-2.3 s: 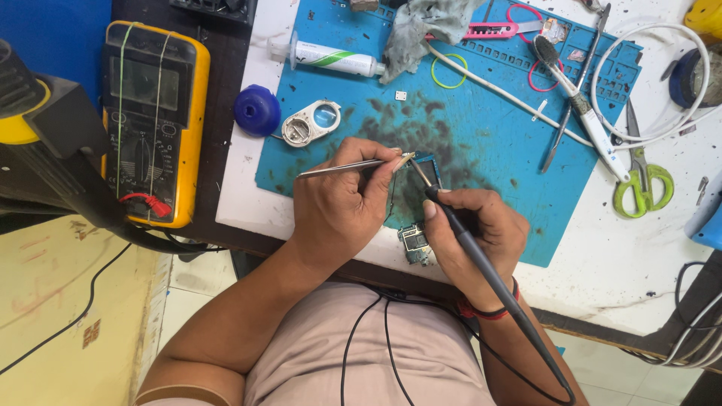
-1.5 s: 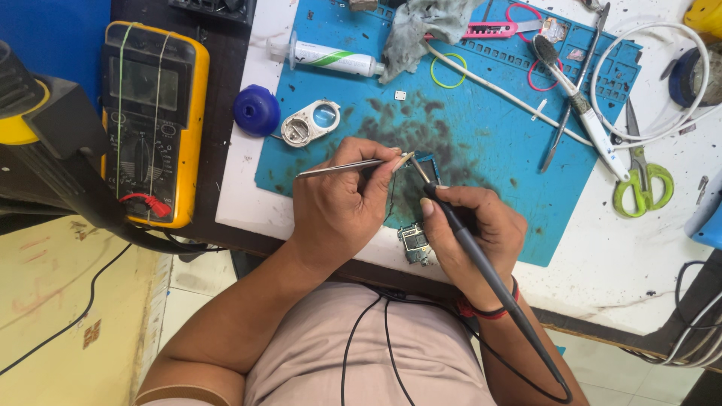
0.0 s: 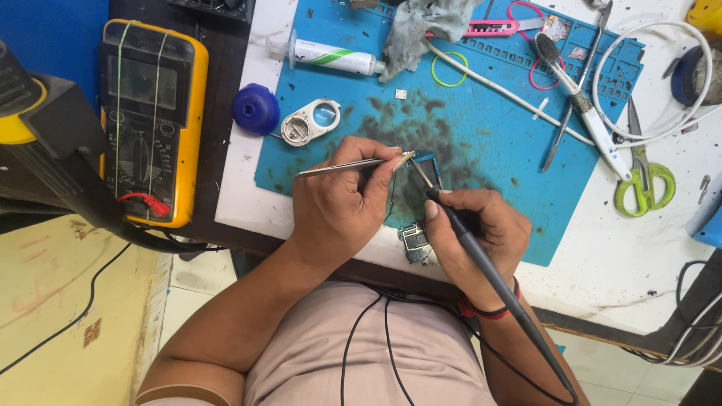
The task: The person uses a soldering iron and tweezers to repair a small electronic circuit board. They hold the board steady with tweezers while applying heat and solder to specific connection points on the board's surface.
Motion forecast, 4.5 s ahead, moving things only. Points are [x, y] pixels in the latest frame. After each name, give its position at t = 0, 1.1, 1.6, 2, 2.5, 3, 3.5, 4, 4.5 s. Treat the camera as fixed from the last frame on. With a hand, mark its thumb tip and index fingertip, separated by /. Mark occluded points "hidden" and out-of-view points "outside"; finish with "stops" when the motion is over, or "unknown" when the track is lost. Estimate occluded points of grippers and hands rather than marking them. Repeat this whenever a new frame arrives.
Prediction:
black soldering iron: [478, 256] [477, 254] [478, 255] [484, 251] [464, 246] [498, 225] [488, 214] [481, 210] [429, 215]
metal tweezers: [344, 167] [344, 166] [344, 166] [346, 165] [347, 163] [313, 164] [425, 154] [415, 159] [318, 151]
small phone circuit board: [415, 239] [416, 238] [416, 239] [418, 239] [429, 233] [464, 197] [475, 165] [465, 140] [420, 125]
left hand: [397, 156]/[387, 154] [397, 156]/[386, 154] [396, 156]/[386, 155] [396, 155]/[387, 154] [396, 160]/[386, 158] [382, 162]/[375, 149] [415, 181]/[407, 142] [405, 185]/[398, 167] [350, 184]/[359, 179]
right hand: [433, 204]/[445, 197] [431, 200]/[445, 193] [433, 201]/[446, 195] [443, 199]/[453, 186] [403, 243]/[463, 199] [484, 206]/[505, 181] [474, 195]/[493, 172] [460, 182]/[485, 152] [381, 212]/[436, 162]

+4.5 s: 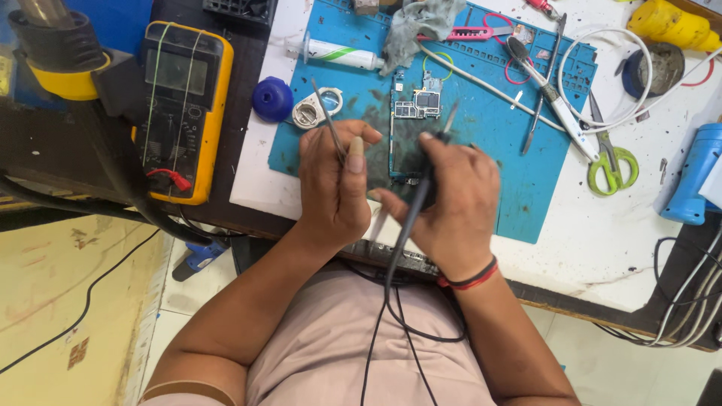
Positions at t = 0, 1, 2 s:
black soldering iron: [424, 187] [454, 187] [436, 181]
metal tweezers: [331, 124] [373, 191] [331, 179]
small phone circuit board: [413, 108] [422, 102] [416, 94]
left hand: [357, 152]/[364, 151] [385, 191]/[385, 162] [381, 166]/[373, 141]
right hand: [382, 189]/[428, 138] [415, 175]/[453, 145] [408, 168]/[433, 141]

